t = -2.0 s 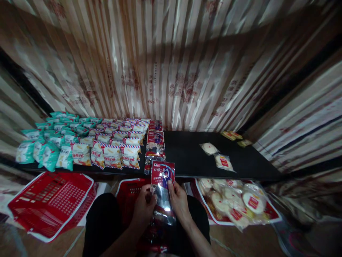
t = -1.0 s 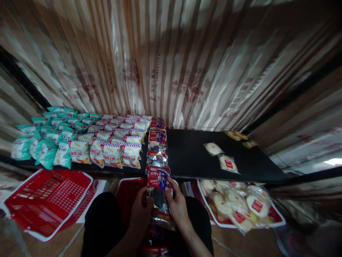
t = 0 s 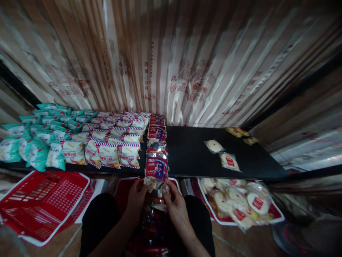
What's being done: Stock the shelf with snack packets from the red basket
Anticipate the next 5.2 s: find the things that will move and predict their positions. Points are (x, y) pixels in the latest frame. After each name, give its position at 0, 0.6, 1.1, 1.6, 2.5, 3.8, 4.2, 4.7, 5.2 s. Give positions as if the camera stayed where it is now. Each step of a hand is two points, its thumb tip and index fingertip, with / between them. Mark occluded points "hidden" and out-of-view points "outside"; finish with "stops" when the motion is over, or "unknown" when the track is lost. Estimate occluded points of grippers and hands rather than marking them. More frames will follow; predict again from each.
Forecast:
red and silver snack packet: (157, 176) (159, 178) (165, 174) (167, 173) (186, 179) (186, 174) (168, 167) (164, 164) (163, 163)
left hand: (149, 184)/(148, 182) (145, 170)/(144, 168) (150, 155)/(148, 156) unknown
right hand: (164, 188)/(164, 179) (165, 186)/(164, 179) (166, 184)/(163, 178) (166, 184)/(164, 178) (181, 186)/(177, 179) (178, 179)/(173, 173) (164, 167)/(161, 162) (165, 166)/(160, 164) (165, 165)/(166, 160)

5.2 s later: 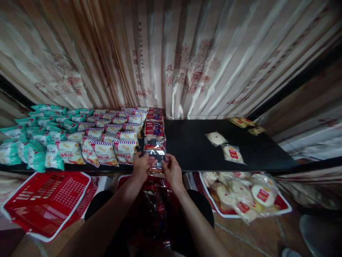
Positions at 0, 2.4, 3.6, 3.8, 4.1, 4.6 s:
red and silver snack packet: (156, 161) (145, 173) (145, 173) hidden hidden hidden
red and silver snack packet: hidden (135, 217) (163, 200) (160, 180) (156, 158) (155, 154)
left hand: (148, 155)/(145, 151) (135, 205)/(139, 208) (158, 216)/(158, 205) (156, 193)/(152, 184) (151, 171)/(143, 157) (148, 168)/(147, 157)
right hand: (164, 161)/(165, 155) (148, 239)/(139, 244) (171, 177)/(169, 175) (167, 161)/(170, 153) (163, 143)/(162, 137) (162, 140)/(159, 137)

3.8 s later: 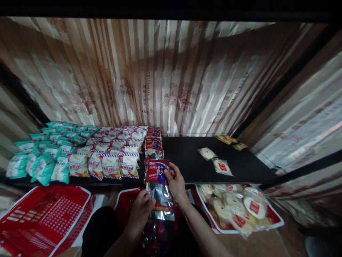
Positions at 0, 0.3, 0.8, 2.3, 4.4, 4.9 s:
red and silver snack packet: (160, 188) (155, 169) (155, 166) stops
red and silver snack packet: hidden hidden hidden hidden (141, 235) (155, 226)
left hand: (157, 198)/(153, 193) (152, 181)/(144, 169) (149, 179)/(147, 169) (146, 180)/(147, 173) (139, 209)/(136, 209) (140, 204)/(141, 204)
right hand: (165, 170)/(167, 164) (161, 155)/(161, 151) (160, 154)/(158, 151) (151, 160)/(152, 153) (151, 233)/(145, 237) (155, 222)/(151, 224)

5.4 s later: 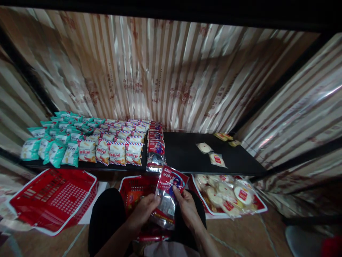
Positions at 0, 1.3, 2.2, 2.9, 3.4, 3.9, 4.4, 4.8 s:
red and silver snack packet: (168, 196) (165, 147) (158, 131) (158, 128) stops
right hand: (174, 187)/(170, 191) (169, 144)/(171, 139) (161, 128)/(160, 126) (160, 125)/(159, 124) (159, 126)/(159, 125) (161, 126)/(160, 126) (159, 126)/(158, 126) (157, 126)/(156, 128)

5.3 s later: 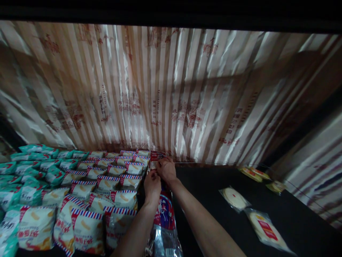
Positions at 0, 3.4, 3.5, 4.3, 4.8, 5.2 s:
left hand: (156, 177)/(159, 172) outside outside outside outside outside
right hand: (159, 163)/(158, 165) outside unknown

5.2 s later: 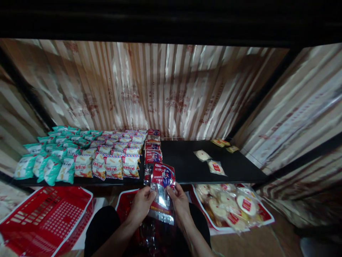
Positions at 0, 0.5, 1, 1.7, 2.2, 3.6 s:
red and silver snack packet: (162, 192) (160, 161) (155, 146) (153, 144) stops
left hand: (157, 192)/(156, 196) (156, 177)/(151, 165) (153, 158)/(154, 153) (151, 155)/(152, 152) (152, 156)/(152, 152) (156, 212)/(164, 206)
right hand: (168, 186)/(168, 181) (165, 155)/(168, 152) (161, 142)/(161, 139) (158, 142)/(157, 140) (154, 142)/(153, 140) (162, 206)/(158, 196)

